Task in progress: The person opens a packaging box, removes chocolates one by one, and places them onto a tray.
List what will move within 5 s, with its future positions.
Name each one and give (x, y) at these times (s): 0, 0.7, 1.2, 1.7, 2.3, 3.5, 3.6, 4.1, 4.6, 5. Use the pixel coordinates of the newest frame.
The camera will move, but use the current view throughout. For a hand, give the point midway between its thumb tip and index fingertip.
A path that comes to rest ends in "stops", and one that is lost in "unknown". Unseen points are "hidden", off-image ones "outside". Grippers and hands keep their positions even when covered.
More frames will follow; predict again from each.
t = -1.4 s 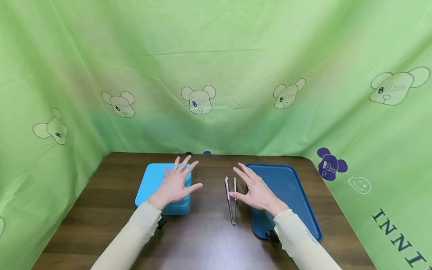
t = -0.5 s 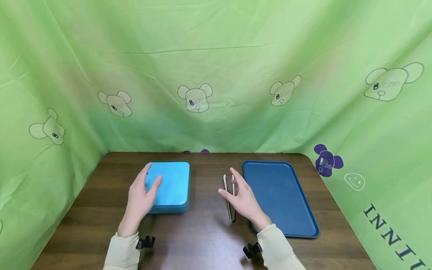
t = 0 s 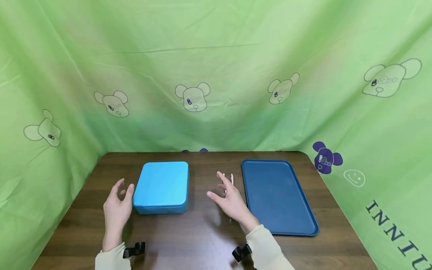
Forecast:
light blue square lid: (162, 183) (162, 183) (163, 183) (165, 186) (170, 190) (178, 197) (179, 198) (184, 204) (191, 210) (195, 216)
blue square chocolate tin base: (161, 209) (161, 209) (161, 209) (164, 212) (169, 217) (177, 226) (178, 227) (183, 234) (191, 242) (195, 249)
left hand: (139, 180) (145, 187) (146, 187) (149, 190) (155, 195) (163, 204) (164, 204) (170, 211) (176, 217) (179, 222)
right hand: (224, 181) (204, 187) (196, 192) (198, 195) (204, 200) (214, 207) (215, 207) (222, 213) (229, 220) (234, 225)

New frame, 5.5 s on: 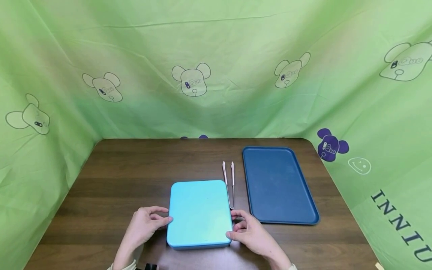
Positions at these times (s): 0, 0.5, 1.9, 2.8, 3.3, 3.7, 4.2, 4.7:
right hand: (239, 223) (241, 225) (245, 211) (245, 209) (241, 210) stops

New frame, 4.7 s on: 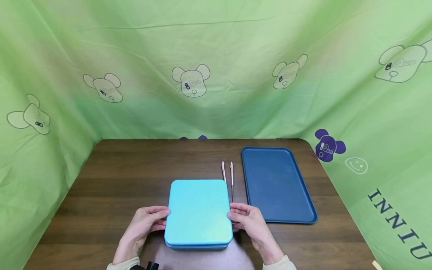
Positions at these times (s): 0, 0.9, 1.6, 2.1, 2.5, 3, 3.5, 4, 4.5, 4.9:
light blue square lid: (198, 211) (198, 209) (196, 207) (196, 203) (191, 195) (192, 192) (192, 189) (192, 185) (182, 185) (170, 187)
left hand: (182, 210) (180, 205) (179, 199) (178, 197) (173, 192) (174, 191) (173, 190) (169, 188) (161, 189) (149, 189)
right hand: (240, 208) (238, 206) (240, 203) (240, 200) (237, 195) (239, 193) (238, 193) (237, 190) (227, 190) (214, 192)

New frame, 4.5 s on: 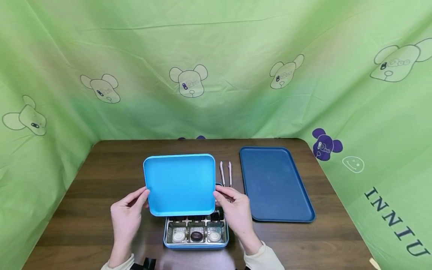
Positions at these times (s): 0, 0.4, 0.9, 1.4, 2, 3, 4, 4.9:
light blue square lid: (180, 185) (168, 187) (150, 187) (133, 195) (123, 206) (127, 214) stops
left hand: (160, 189) (147, 189) (128, 187) (110, 194) (104, 206) (109, 215) (138, 196) (179, 199)
right hand: (225, 190) (212, 191) (193, 195) (173, 203) (158, 214) (152, 219) (194, 180) (238, 172)

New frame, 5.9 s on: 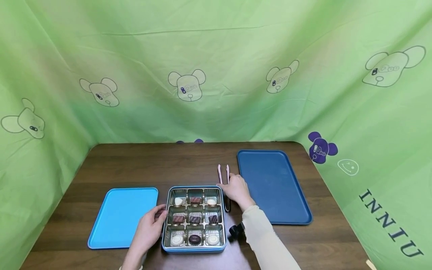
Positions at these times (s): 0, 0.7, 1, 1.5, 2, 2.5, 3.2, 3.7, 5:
pink-tipped metal tongs: (224, 184) (226, 185) (226, 186) (233, 170) (222, 170) (212, 182) (220, 188) (228, 193) (216, 195)
right hand: (234, 180) (236, 179) (236, 180) (242, 166) (234, 172) (225, 184) (234, 192) (242, 196) (231, 192)

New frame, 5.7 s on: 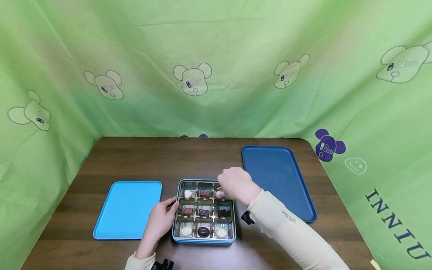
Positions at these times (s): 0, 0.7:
pink-tipped metal tongs: (221, 191) (228, 184)
white oval chocolate: (220, 195) (220, 186)
right hand: (234, 192) (245, 185)

